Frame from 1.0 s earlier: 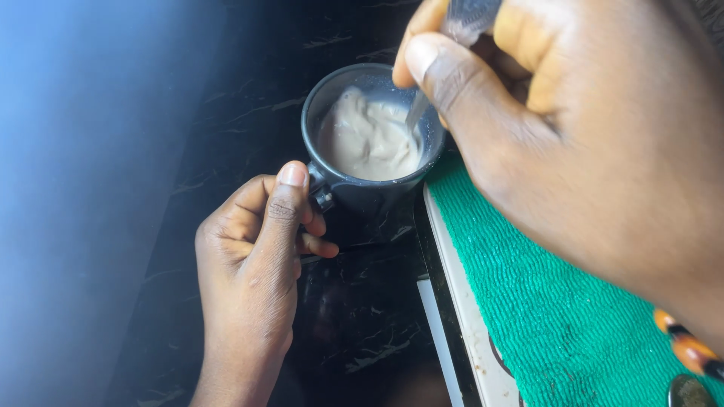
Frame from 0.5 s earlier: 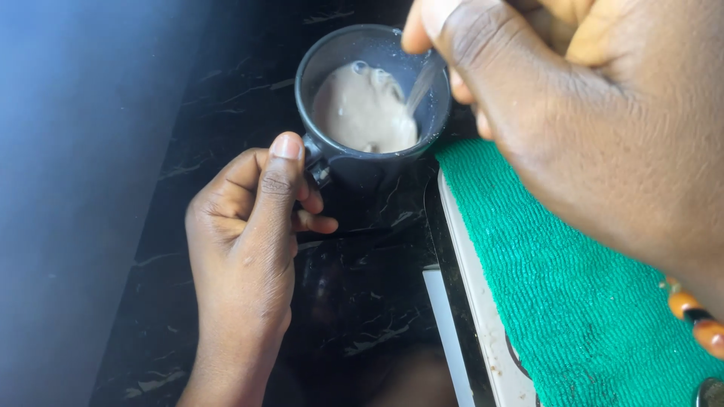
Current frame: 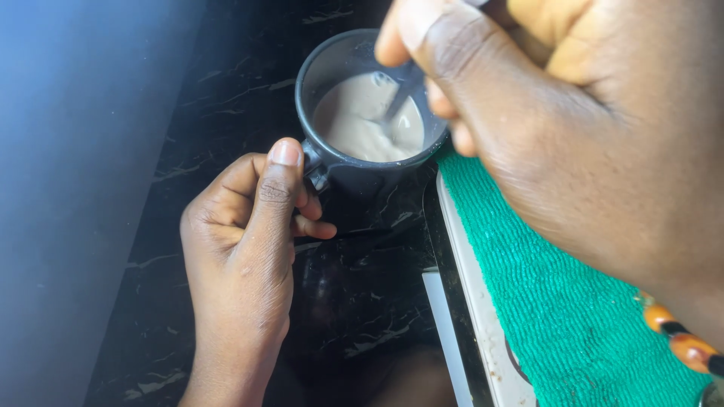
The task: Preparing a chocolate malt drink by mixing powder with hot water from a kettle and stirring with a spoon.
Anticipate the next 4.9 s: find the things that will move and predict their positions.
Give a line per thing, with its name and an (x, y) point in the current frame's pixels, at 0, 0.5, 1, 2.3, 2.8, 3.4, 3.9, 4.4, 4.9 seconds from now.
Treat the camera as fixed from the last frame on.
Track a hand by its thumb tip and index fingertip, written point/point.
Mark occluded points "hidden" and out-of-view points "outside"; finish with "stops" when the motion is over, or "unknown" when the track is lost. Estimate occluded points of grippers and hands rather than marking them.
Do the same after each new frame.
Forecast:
dark gray mug: (372, 110) outside hidden hidden hidden hidden hidden hidden hidden
silver spoon: (419, 70) outside hidden hidden hidden hidden hidden hidden hidden
left hand: (283, 146)/(313, 189) (281, 123)/(333, 162) (494, 5)/(519, 111) outside unknown
right hand: outside/(398, 55) outside unknown

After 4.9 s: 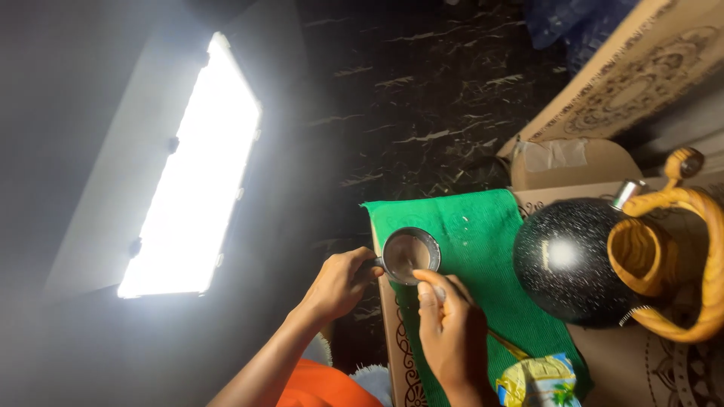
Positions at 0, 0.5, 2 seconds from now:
dark gray mug: (411, 257) (345, 232) (330, 197)
silver spoon: (424, 278) (357, 241) (340, 195)
left hand: (383, 269)/(376, 260) (327, 257)/(329, 259) (313, 221)/(316, 233)
right hand: (423, 282)/(419, 272) (359, 249)/(352, 238) (343, 200)/(339, 193)

